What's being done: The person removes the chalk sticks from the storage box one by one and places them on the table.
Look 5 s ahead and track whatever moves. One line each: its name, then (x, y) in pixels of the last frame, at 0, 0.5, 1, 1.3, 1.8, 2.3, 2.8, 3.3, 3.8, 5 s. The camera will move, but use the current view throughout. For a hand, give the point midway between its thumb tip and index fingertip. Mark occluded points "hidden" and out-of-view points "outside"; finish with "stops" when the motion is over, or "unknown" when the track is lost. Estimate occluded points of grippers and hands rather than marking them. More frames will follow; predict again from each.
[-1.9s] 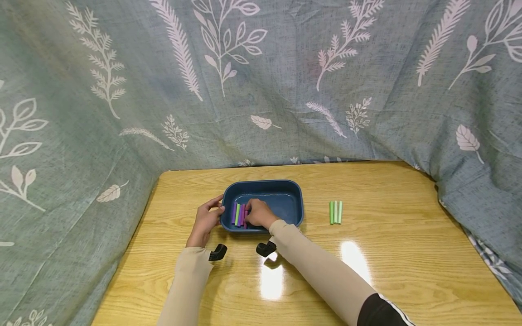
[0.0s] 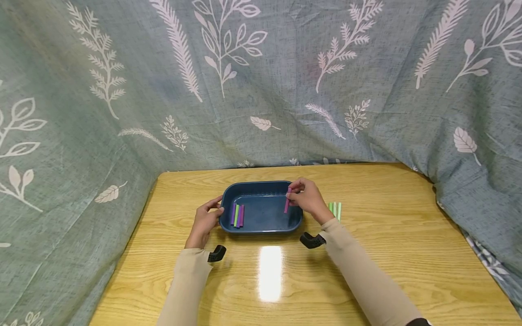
magenta chalk stick: (288, 201) (306, 201) (327, 202) (337, 205) (348, 213) (347, 215) (344, 215) stops
right hand: (282, 193) (301, 191) (324, 193) (332, 197) (342, 204) (343, 207) (343, 207) (339, 202) (327, 194) (289, 187)

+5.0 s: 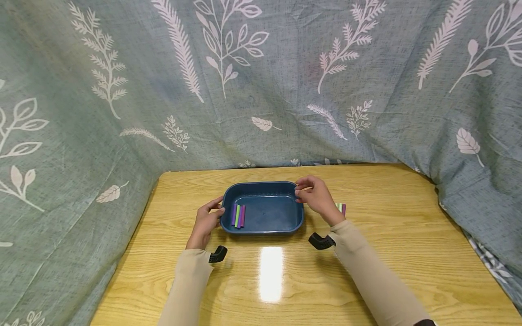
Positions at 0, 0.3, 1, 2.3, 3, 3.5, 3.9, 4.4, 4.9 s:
magenta chalk stick: (243, 216) (243, 216) (243, 216) (243, 216) (242, 216) (242, 219) (243, 220) (246, 218) (267, 204)
right hand: (290, 187) (279, 189) (254, 199) (237, 212) (236, 213) (237, 218) (235, 216) (240, 212) (261, 197)

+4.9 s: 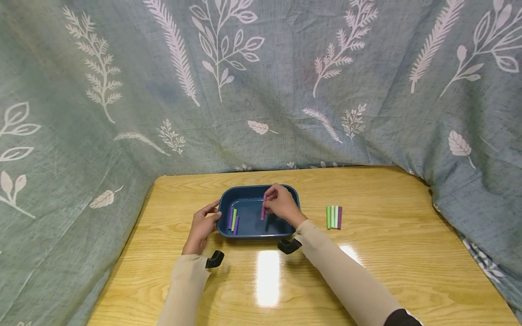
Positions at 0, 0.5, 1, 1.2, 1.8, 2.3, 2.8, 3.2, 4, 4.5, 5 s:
magenta chalk stick: (263, 207) (290, 201) (311, 203) (319, 204) (341, 211) (348, 218) (343, 218) stops
right hand: (258, 201) (286, 194) (307, 195) (315, 196) (336, 203) (344, 211) (343, 212) (342, 209) (324, 200) (305, 195) (281, 197)

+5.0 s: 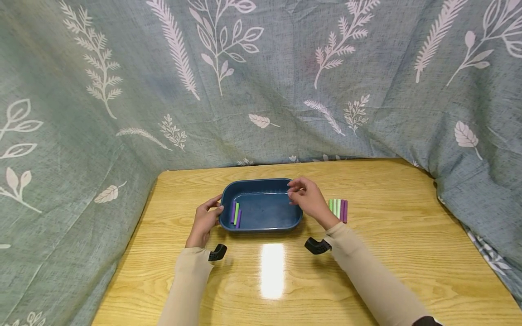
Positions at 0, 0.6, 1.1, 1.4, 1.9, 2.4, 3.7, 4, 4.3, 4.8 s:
violet chalk stick: (239, 219) (239, 219) (239, 219) (239, 219) (239, 219) (239, 219) (241, 214) (249, 208) (260, 203) (283, 199)
right hand: (282, 190) (255, 199) (242, 204) (238, 206) (235, 211) (232, 214) (234, 205) (242, 199) (253, 193) (277, 189)

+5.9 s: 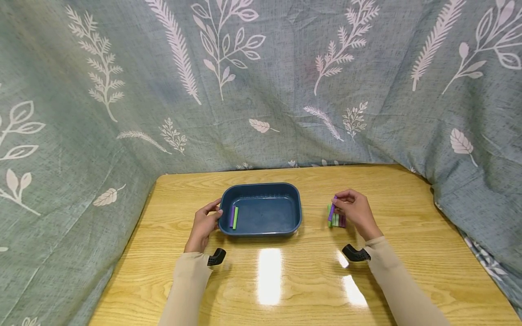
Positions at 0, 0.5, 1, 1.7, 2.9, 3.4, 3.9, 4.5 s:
violet chalk stick: (332, 209) (351, 216) stops
right hand: (328, 198) (346, 205) (347, 207) (338, 199) (287, 191) (265, 194) (250, 199) (239, 205)

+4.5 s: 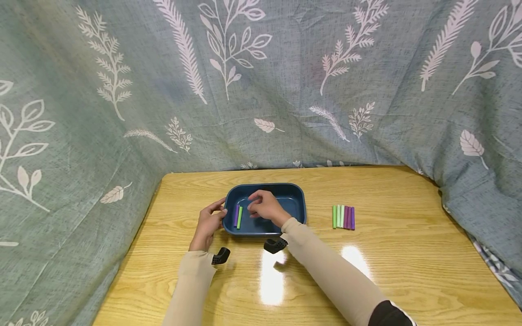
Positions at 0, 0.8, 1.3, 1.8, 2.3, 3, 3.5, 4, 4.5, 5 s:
green chalk stick: (240, 217) (240, 217) (240, 218) (239, 222) (241, 222) (248, 217) (261, 208) (278, 201) (296, 200) (322, 202)
right hand: (243, 205) (236, 212) (232, 213) (233, 219) (232, 218) (239, 212) (253, 202) (271, 194) (291, 192) (316, 194)

